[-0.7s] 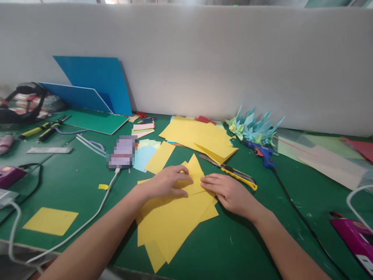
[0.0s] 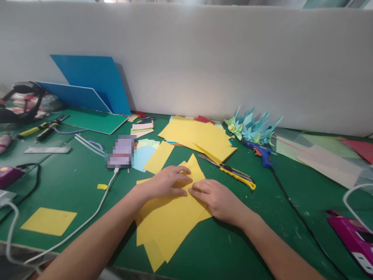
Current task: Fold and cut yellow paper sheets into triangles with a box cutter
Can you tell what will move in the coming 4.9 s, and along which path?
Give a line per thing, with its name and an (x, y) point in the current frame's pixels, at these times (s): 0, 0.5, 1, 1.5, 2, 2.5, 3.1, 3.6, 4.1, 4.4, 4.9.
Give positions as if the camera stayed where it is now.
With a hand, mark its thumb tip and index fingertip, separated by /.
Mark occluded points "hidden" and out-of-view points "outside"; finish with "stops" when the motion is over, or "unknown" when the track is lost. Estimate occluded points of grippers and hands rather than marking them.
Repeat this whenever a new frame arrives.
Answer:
yellow box cutter: (235, 173) (235, 173) (235, 173) (232, 172) (221, 178) (218, 179) (218, 180) (218, 181) (218, 182) (218, 181) (212, 184)
left hand: (185, 195)/(191, 183) (186, 195)/(191, 183) (185, 195)/(191, 182) (184, 194)/(189, 188) (180, 191)/(182, 187) (180, 191)/(191, 184) (184, 190)/(191, 184) (183, 188)/(191, 185) (182, 187)/(192, 181) (182, 187)/(192, 180) (180, 180)/(192, 180)
right hand: (203, 195)/(190, 193) (225, 182)/(214, 191) (206, 190)/(195, 196) (228, 172)/(227, 171) (224, 180)/(213, 176) (218, 180)/(207, 177) (220, 180)/(208, 178) (221, 182)/(209, 180) (221, 182)/(208, 181) (219, 182)/(206, 181) (214, 184)/(201, 182)

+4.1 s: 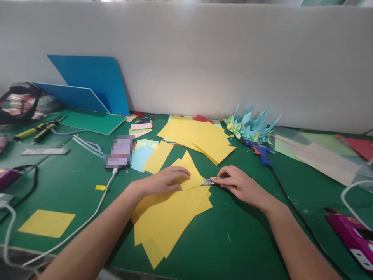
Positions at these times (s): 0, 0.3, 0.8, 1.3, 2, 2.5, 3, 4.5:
yellow box cutter: (217, 181) (216, 180) (211, 183) (206, 186) (197, 189) (190, 192) (182, 197) (243, 180)
yellow paper triangle: (191, 176) (191, 176) (192, 176) (191, 176) (191, 176) (191, 174) (190, 171) (192, 167)
left hand: (182, 187)/(191, 180) (181, 186)/(191, 180) (179, 179)/(191, 180) (180, 179)/(191, 180) (180, 179)/(191, 181) (181, 179)/(191, 181) (179, 179)/(191, 181) (183, 170)/(183, 162)
right hand: (220, 181)/(207, 181) (218, 181)/(205, 180) (213, 183)/(200, 182) (208, 186)/(202, 186) (204, 190)/(197, 192) (195, 194)/(190, 195) (188, 199)/(184, 201) (205, 177)/(200, 178)

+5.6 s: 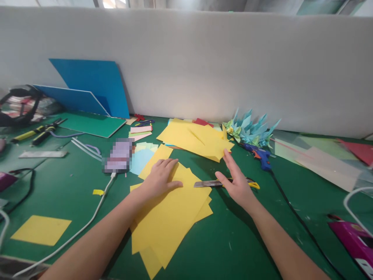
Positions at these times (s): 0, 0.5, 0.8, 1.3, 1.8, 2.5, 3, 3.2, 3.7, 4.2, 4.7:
yellow box cutter: (224, 184) (218, 183) (221, 175) (238, 180) stops
yellow paper sheet: (168, 213) (168, 211) (175, 210) (184, 202) (189, 205) (198, 207) (198, 199) stops
left hand: (181, 180)/(178, 161) (176, 179)/(180, 161) (175, 176)/(177, 157) (183, 170)/(181, 169) (183, 164)/(172, 175) (189, 185)/(185, 177) (189, 188)/(184, 176) (190, 189)/(184, 181) (190, 185)/(183, 188) (187, 191)/(179, 183) (187, 191)/(181, 181)
right hand: (217, 171)/(222, 150) (212, 184)/(202, 169) (221, 175)/(213, 163) (206, 178)/(207, 165) (198, 190)/(191, 191) (198, 189)/(195, 175) (200, 182)/(205, 168) (201, 180)/(207, 166) (201, 180)/(207, 165) (198, 183)/(205, 166) (197, 185)/(204, 167)

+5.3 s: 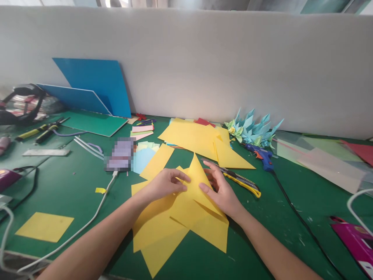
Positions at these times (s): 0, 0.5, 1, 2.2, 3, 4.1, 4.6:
yellow paper sheet: (198, 205) (206, 218) (205, 221) (207, 223) (207, 223) (193, 195) (184, 195)
left hand: (187, 189)/(188, 183) (190, 199)/(198, 188) (191, 207)/(202, 198) (190, 209)/(205, 194) (189, 208)/(206, 193) (178, 185)/(187, 170) (174, 183)/(181, 168)
right hand: (200, 183)/(203, 164) (209, 174)/(204, 168) (207, 176)/(203, 177) (205, 177)/(205, 181) (205, 177)/(205, 181) (209, 175)/(207, 160) (192, 196)/(182, 193)

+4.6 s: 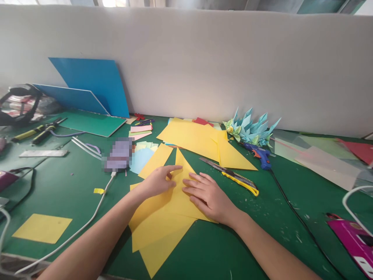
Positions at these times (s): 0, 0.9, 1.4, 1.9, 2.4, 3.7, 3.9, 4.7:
yellow paper sheet: (183, 194) (180, 197) (180, 197) (180, 197) (185, 197) (187, 198) (186, 198) (190, 201)
left hand: (173, 182)/(180, 168) (173, 197)/(179, 174) (175, 196)/(179, 174) (176, 171)/(179, 174) (176, 172)/(178, 171) (174, 176)/(186, 170) (179, 178)/(192, 175) (182, 171)/(188, 178)
right hand: (191, 195)/(181, 192) (190, 197)/(181, 192) (190, 197)/(180, 193) (188, 197)/(180, 192) (185, 171)/(180, 171) (197, 184)/(193, 186) (197, 186)/(192, 187) (195, 179)/(199, 186)

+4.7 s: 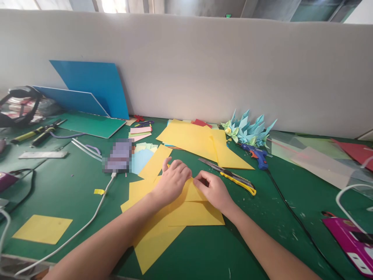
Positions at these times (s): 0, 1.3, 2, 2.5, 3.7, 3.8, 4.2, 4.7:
yellow paper sheet: (189, 201) (188, 194) (184, 196) (183, 195) (184, 182) (185, 183) (186, 182) (187, 181)
left hand: (181, 172)/(187, 179) (174, 166)/(178, 172) (179, 187)/(184, 176) (173, 200)/(182, 179) (177, 189)/(182, 177) (177, 188)/(184, 182) (176, 186)/(186, 186) (175, 184)/(187, 187)
right hand: (195, 179)/(198, 187) (209, 186)/(198, 187) (203, 204)/(195, 202) (201, 203)/(195, 202) (193, 181)/(205, 185) (193, 182)/(204, 185) (196, 182)/(197, 177) (197, 182)/(196, 175)

